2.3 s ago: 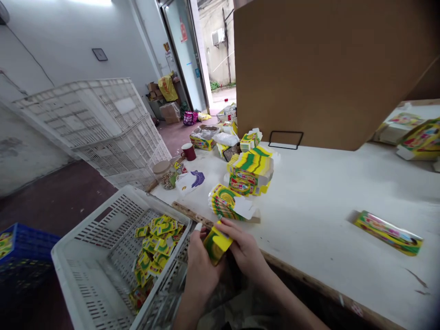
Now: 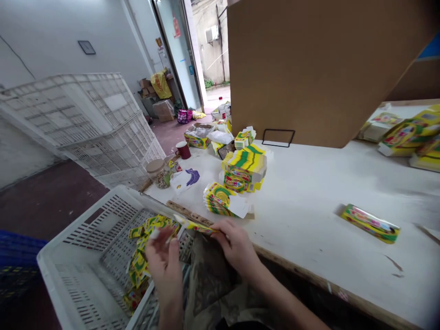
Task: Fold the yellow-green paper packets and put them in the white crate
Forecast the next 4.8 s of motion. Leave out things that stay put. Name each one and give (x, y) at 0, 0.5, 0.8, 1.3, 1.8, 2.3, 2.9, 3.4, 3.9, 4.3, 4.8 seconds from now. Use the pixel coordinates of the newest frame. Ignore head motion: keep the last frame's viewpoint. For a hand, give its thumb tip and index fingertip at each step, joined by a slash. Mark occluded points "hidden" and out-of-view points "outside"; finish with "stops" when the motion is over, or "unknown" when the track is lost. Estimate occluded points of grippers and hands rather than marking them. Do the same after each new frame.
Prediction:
yellow-green paper packet: (196, 226) (214, 246) (211, 251) (206, 243) hidden hidden hidden hidden hidden hidden hidden
yellow-green paper packet: (224, 198) (224, 198) (224, 198) (224, 198) (224, 198) (219, 196) (180, 241) (205, 231) (212, 246) (204, 247) (207, 245)
left hand: (170, 239)/(161, 232) (218, 256)/(200, 231) (217, 260)/(210, 235) (212, 255)/(199, 235) unknown
right hand: (214, 233)/(208, 235) (216, 235)/(210, 221) (209, 252)/(202, 226) (218, 248)/(207, 239) (216, 213)/(221, 198) (225, 207)/(227, 196) (191, 280)/(199, 249) (217, 231)/(212, 233) (208, 237)/(203, 222) (210, 249)/(193, 241) (210, 255)/(203, 236)

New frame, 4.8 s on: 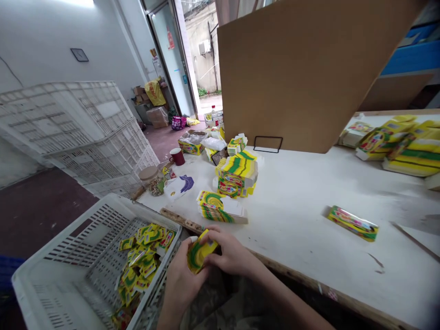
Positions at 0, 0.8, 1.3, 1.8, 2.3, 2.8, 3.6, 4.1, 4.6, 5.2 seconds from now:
yellow-green paper packet: (219, 204) (177, 252) (189, 251) (199, 247) (208, 256) (202, 255) (156, 251) hidden hidden hidden
yellow-green paper packet: hidden (216, 202) (216, 202) (216, 202) (216, 202) (216, 202) (216, 202) (208, 207) (179, 256) (196, 252)
left hand: (209, 264)/(196, 241) (183, 248)/(185, 236) (187, 246)/(184, 246) (207, 256)/(195, 236) (215, 268)/(203, 241) (206, 262)/(196, 241) (177, 246)/(147, 235) (197, 252)/(186, 237) (161, 251)/(175, 244) (205, 270)/(191, 235)
right hand: (205, 263)/(198, 244) (198, 268)/(202, 258) (201, 248)/(204, 249) (207, 248)/(212, 216) (207, 246)/(197, 231) (211, 250)/(195, 243) (214, 222)/(214, 209) (221, 220)/(219, 219) (194, 276)/(196, 254) (206, 253)/(200, 252)

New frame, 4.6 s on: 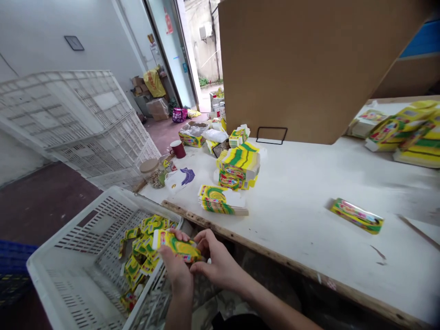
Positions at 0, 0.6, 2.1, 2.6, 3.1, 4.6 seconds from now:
yellow-green paper packet: (179, 247) (196, 243) (154, 238) hidden hidden hidden
yellow-green paper packet: (220, 197) (220, 197) (220, 197) (186, 227) (183, 241) (202, 242)
left hand: (162, 241)/(177, 235) (206, 259)/(192, 226) (176, 238)/(148, 233) (178, 240)/(182, 226) (180, 238)/(180, 235) (205, 255)/(196, 235)
right hand: (195, 264)/(197, 244) (207, 243)/(201, 242) (216, 205)/(218, 196) (208, 236)/(209, 229) (200, 244)/(199, 242) (211, 245)/(201, 236)

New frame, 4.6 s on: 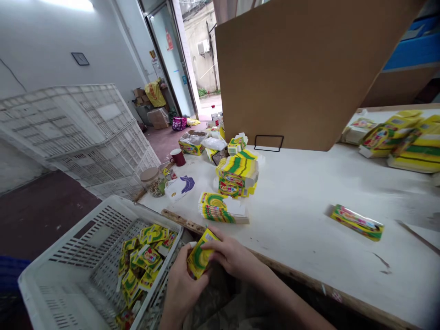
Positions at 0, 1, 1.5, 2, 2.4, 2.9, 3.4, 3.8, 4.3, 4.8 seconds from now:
yellow-green paper packet: (203, 253) (161, 248) hidden hidden hidden hidden hidden hidden hidden hidden
yellow-green paper packet: (220, 204) (215, 205) (178, 251) (186, 252) (194, 252) (205, 254) (210, 251) (206, 251) (201, 252) (201, 255)
left hand: (206, 267)/(196, 245) (174, 251)/(148, 247) (168, 247)/(183, 237) (182, 251)/(181, 248) (202, 266)/(189, 236) (211, 258)/(196, 241) (215, 263)/(202, 239) (210, 258)/(198, 237) (207, 263)/(195, 234) (208, 268)/(197, 238)
right hand: (211, 256)/(201, 246) (221, 210)/(223, 205) (196, 272)/(200, 257) (204, 252)/(201, 252) (203, 259)/(195, 258) (209, 232)/(203, 234) (207, 239)/(201, 229) (210, 248)/(198, 234) (209, 259)/(195, 246) (207, 261)/(199, 262)

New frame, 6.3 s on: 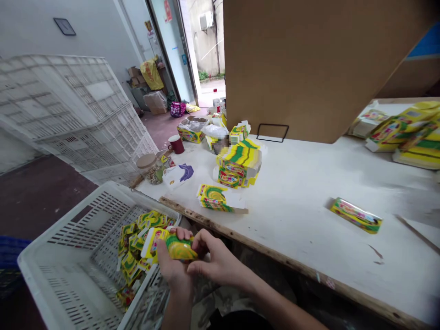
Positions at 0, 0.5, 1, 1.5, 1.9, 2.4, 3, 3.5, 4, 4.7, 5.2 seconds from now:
yellow-green paper packet: (172, 246) (193, 237) (195, 236) (207, 243) (203, 242) (203, 238) hidden hidden hidden hidden hidden
yellow-green paper packet: (218, 197) (218, 197) (218, 197) (218, 197) (218, 197) (218, 197) (214, 196) (176, 245) (203, 227) (215, 248) (207, 242)
left hand: (161, 237)/(177, 233) (186, 236)/(181, 232) (210, 246)/(192, 225) (215, 251)/(198, 227) (212, 245)/(196, 225) (210, 247)/(195, 228) (178, 236)/(179, 232) (157, 239)/(180, 233) (195, 243)/(170, 218) (221, 256)/(212, 237) (210, 250)/(200, 230)
right hand: (186, 274)/(194, 254) (206, 233)/(206, 235) (206, 237)/(209, 205) (209, 230)/(197, 216) (209, 239)/(195, 224) (207, 248)/(203, 228) (223, 204)/(223, 198) (186, 269)/(193, 244) (215, 228)/(206, 230) (209, 233)/(202, 219) (215, 244)/(203, 223)

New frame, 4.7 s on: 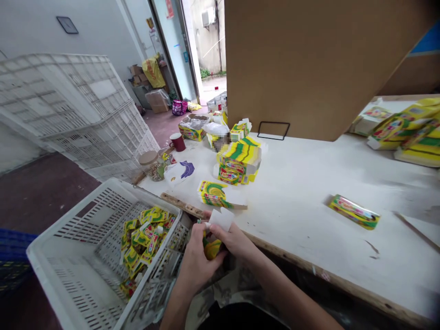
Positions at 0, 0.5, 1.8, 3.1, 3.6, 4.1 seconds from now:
yellow-green paper packet: (218, 193) (218, 193) (215, 193) (190, 242) (195, 252) (174, 223)
left hand: (220, 249)/(211, 230) (210, 243)/(200, 224) (154, 242)/(168, 236) (204, 256)/(197, 224) (207, 259)/(198, 233) (194, 232)/(175, 208)
right hand: (209, 226)/(202, 214) (214, 237)/(203, 217) (223, 199)/(224, 195) (202, 246)/(194, 245) unknown

